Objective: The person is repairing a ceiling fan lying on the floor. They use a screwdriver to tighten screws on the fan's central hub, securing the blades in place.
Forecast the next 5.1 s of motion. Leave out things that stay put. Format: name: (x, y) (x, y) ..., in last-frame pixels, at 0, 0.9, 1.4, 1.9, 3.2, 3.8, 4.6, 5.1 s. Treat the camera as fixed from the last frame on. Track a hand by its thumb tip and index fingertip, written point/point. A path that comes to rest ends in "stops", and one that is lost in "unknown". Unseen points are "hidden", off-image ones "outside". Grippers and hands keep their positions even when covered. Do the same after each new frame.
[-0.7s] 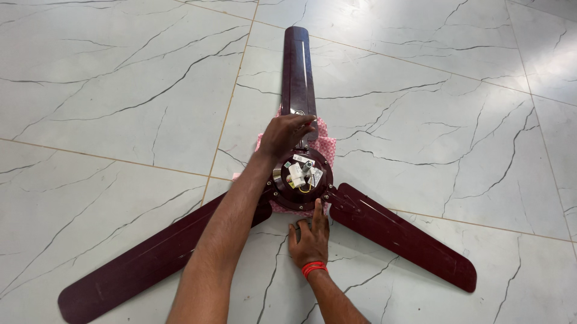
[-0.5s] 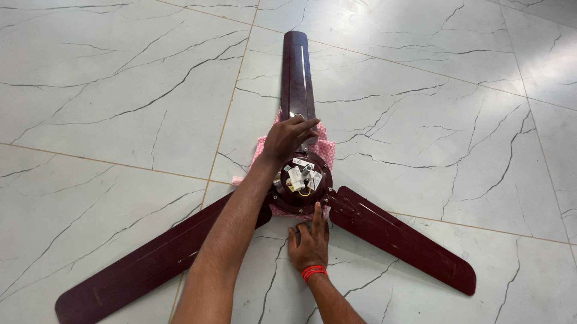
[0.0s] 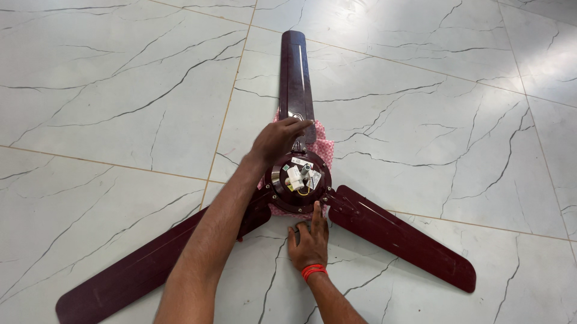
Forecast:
left hand: (303, 133)/(312, 121) (312, 136)/(314, 117) (310, 137)/(315, 117) (316, 136)/(307, 125) (317, 135)/(324, 120) (328, 136)/(333, 127) (326, 141)/(325, 131) (327, 143)/(331, 125)

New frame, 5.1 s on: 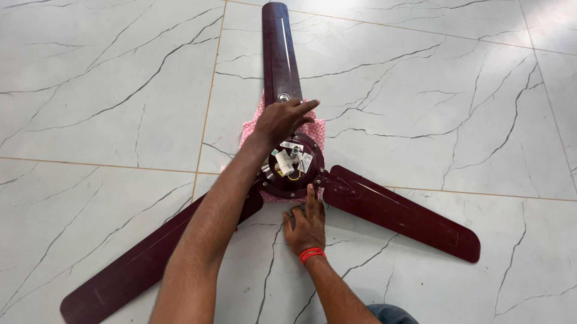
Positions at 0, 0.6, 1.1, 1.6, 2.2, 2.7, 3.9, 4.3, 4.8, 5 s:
small screwdriver with red cap: hidden hidden (297, 116) (263, 111) (241, 188) (243, 189) (246, 183) (224, 207) (202, 230) (201, 230)
left hand: (314, 121)/(317, 101) (312, 117)/(316, 104) (313, 121)/(297, 115) (284, 111)/(271, 108) (237, 192)/(234, 180) (239, 191)/(237, 180) (244, 185)/(242, 171) (243, 189)/(227, 175) (256, 228)/(231, 177) (251, 225)/(231, 176)

